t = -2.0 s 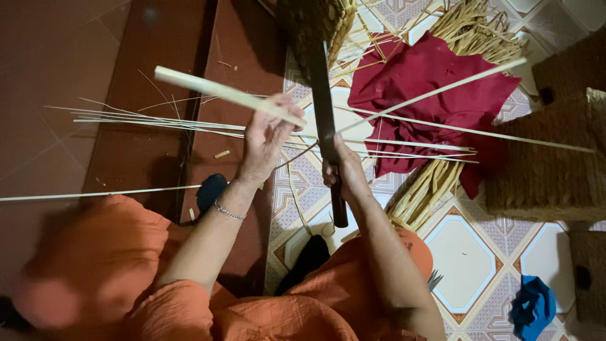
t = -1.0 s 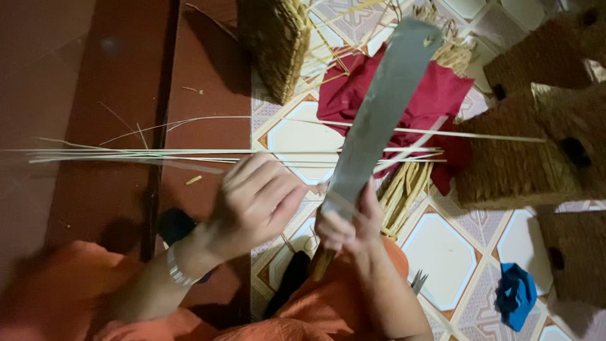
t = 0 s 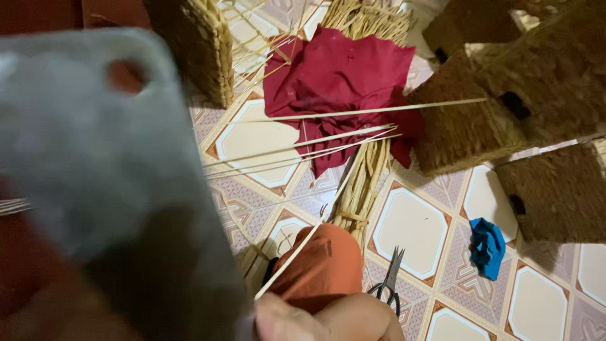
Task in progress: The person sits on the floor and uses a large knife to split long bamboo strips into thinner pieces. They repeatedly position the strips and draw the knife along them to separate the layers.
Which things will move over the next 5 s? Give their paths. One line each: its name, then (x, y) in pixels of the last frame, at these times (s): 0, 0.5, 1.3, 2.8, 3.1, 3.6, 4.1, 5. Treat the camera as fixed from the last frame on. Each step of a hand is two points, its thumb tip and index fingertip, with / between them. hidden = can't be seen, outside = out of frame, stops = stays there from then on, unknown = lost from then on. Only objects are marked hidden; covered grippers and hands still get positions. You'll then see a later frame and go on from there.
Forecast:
large cleaver knife with wooden handle: (133, 218) (334, 177) (345, 137) (371, 120) (297, 145) (275, 155) (298, 142) (310, 151)
long pale bamboo strip: (265, 289) (250, 275) (256, 226) (255, 165) (264, 163) (267, 173) (263, 166) (268, 168)
left hand: (219, 287)/(205, 282) (224, 279)/(201, 280) (229, 230)/(200, 244) (231, 177)/(210, 184) (252, 169)/(240, 179) (265, 173)/(253, 183) (245, 172)/(237, 178) (247, 177)/(233, 183)
right hand: (332, 285)/(254, 292) (340, 250)/(265, 263) (357, 184)/(300, 189) (388, 125)/(357, 135) (313, 159)/(280, 171) (293, 161)/(272, 182) (314, 147)/(301, 172) (319, 145)/(309, 164)

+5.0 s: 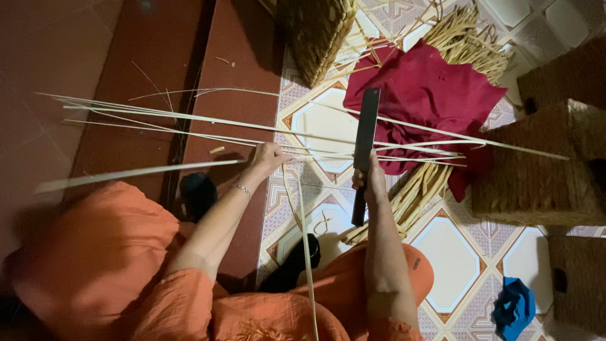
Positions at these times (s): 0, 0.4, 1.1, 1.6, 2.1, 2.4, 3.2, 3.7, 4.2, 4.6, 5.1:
large cleaver knife with wooden handle: (364, 152) (355, 143) (348, 143) (271, 154) (329, 148) (361, 145) (413, 126) (391, 134) (347, 130) (346, 133) (353, 137)
long pale bamboo strip: (317, 155) (322, 140) (367, 165) (327, 241) (362, 259) (400, 201) (430, 136) (412, 134) (404, 141) (407, 117) (402, 100)
left hand: (294, 157)/(278, 159) (299, 150)/(292, 153) (320, 160)/(313, 160) (215, 221)/(217, 200) (278, 214)/(265, 220) (290, 183)/(287, 180) (296, 147)/(295, 146) (303, 154)/(302, 156) (314, 151)/(309, 149) (306, 156)/(307, 156) (292, 151)/(294, 150)
right hand: (374, 149)/(358, 164) (367, 144)/(341, 152) (359, 172)/(330, 166) (340, 245)/(303, 253) (333, 249)/(300, 240) (400, 211)/(360, 251) (425, 145)/(387, 154) (407, 139)/(376, 146) (366, 153)/(330, 163) (362, 145)/(334, 162) (368, 142)/(345, 159)

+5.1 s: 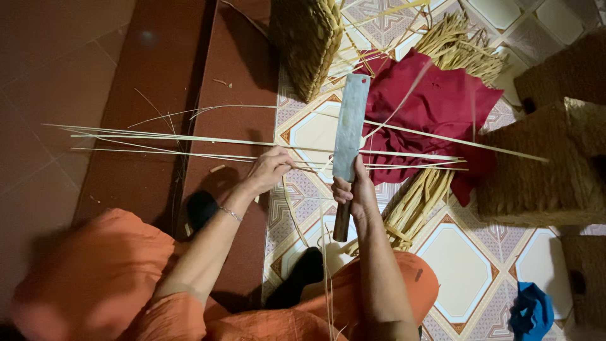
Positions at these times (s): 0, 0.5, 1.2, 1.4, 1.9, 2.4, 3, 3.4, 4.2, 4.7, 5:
large cleaver knife with wooden handle: (347, 152) (353, 159) (354, 157) (319, 163) (322, 168) (331, 166) (336, 172) (346, 169) (340, 146) (368, 138) (367, 133)
long pale bamboo strip: (393, 114) (403, 108) (394, 59) (403, 105) (400, 123) (408, 129) (403, 145) (404, 151) (380, 135) (394, 141) (394, 145)
left hand: (289, 167)/(291, 166) (297, 180)/(296, 178) (298, 174)/(300, 172) (299, 177)/(303, 176) (305, 177)/(306, 176) (305, 179)/(308, 178) (307, 182)/(312, 181) (307, 175)/(309, 174) (319, 161)/(317, 162) (307, 152)/(305, 157) (305, 142)/(302, 143)
right hand: (362, 156)/(341, 174) (367, 157)/(348, 170) (370, 161)/(339, 167) (333, 162)/(325, 190) (334, 170)/(324, 184) (345, 163)/(333, 185) (348, 164)/(332, 180) (361, 162)/(339, 172) (358, 156)/(328, 168) (382, 157)/(332, 146) (382, 155)/(335, 141)

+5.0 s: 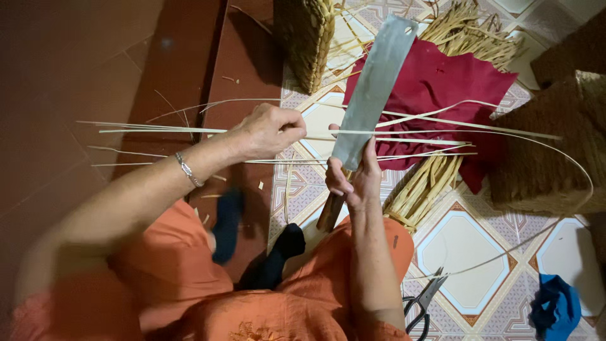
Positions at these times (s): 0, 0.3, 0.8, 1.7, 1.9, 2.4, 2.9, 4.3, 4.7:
large cleaver knife with wooden handle: (362, 118) (352, 125) (335, 133) (296, 122) (294, 122) (292, 126) (343, 134) (205, 175) (358, 126)
long pale bamboo strip: (388, 128) (402, 138) (410, 143) (386, 132) (382, 129) (391, 126) (383, 158) (254, 217) (317, 175)
left hand: (301, 130)/(299, 132) (295, 135)/(299, 134) (325, 156)/(323, 146) (345, 156)/(335, 155) (347, 151)/(342, 153) (358, 147)/(350, 149) (307, 144)/(307, 136) (240, 186)/(245, 179) (261, 143)/(262, 139)
right hand: (378, 139)/(331, 128) (368, 153)/(321, 139) (349, 157)/(315, 184) (314, 164)/(306, 197) (313, 163)/(302, 192) (310, 162)/(298, 188) (355, 156)/(321, 187) (267, 235)/(263, 192) (365, 196)/(321, 207)

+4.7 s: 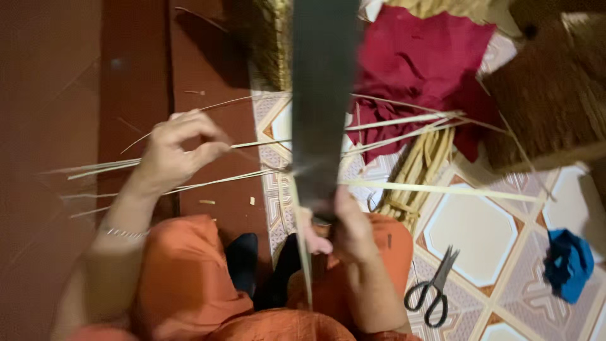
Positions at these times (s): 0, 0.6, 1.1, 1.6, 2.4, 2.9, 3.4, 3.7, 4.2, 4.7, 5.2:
large cleaver knife with wooden handle: (320, 114) (341, 117) (327, 124) (339, 129) (359, 122) (354, 129) (376, 128) (396, 131) (324, 147) (331, 136) (291, 163)
long pale bamboo strip: (289, 173) (287, 157) (290, 151) (304, 166) (311, 163) (320, 166) (273, 211) (221, 237) (227, 285) (311, 268) (356, 217)
left hand: (226, 150)/(226, 146) (251, 125)/(251, 138) (270, 130)/(262, 142) (287, 145)/(292, 158) (306, 163)/(300, 155) (314, 164)/(304, 164) (282, 138)/(288, 133) (264, 138)/(270, 135) (233, 270)/(274, 234) (244, 222)/(265, 222) (207, 82)/(212, 91)
right hand: (340, 189)/(298, 207) (352, 144)/(312, 152) (343, 132)/(309, 139) (352, 132)/(320, 136) (372, 131)/(337, 132) (368, 133)/(335, 133) (389, 133)/(366, 142) (410, 133)/(384, 139) (335, 145)/(313, 154) (343, 143)/(323, 152) (297, 168)/(296, 168)

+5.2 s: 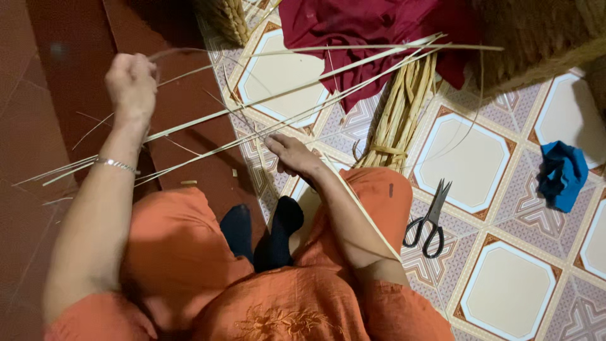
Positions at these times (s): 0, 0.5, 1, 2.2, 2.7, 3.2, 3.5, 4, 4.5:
large cleaver knife with wooden handle: (260, 135) (274, 114) (279, 116) (272, 43) (184, 71) (176, 53) (154, 81) (171, 52) (203, 20)
long pale bamboo strip: (336, 180) (291, 201) (346, 321) (241, 72) (231, 57) (186, 86) (193, 68) (161, 102) (166, 83)
left hand: (142, 57)/(152, 68) (87, 53)/(75, 47) (319, 331)/(338, 323) (197, 48)/(196, 45) (203, 87)/(205, 73) (173, 101)/(172, 101) (160, 108)/(163, 100) (135, 128)/(131, 130) (88, 143)/(84, 141)
right hand: (266, 139)/(267, 139) (283, 128)/(277, 131) (286, 121)/(277, 131) (278, 90)/(283, 46) (216, 99)/(213, 78) (208, 80)/(206, 62) (189, 106)/(185, 84) (204, 82)/(206, 65) (226, 53)/(231, 45)

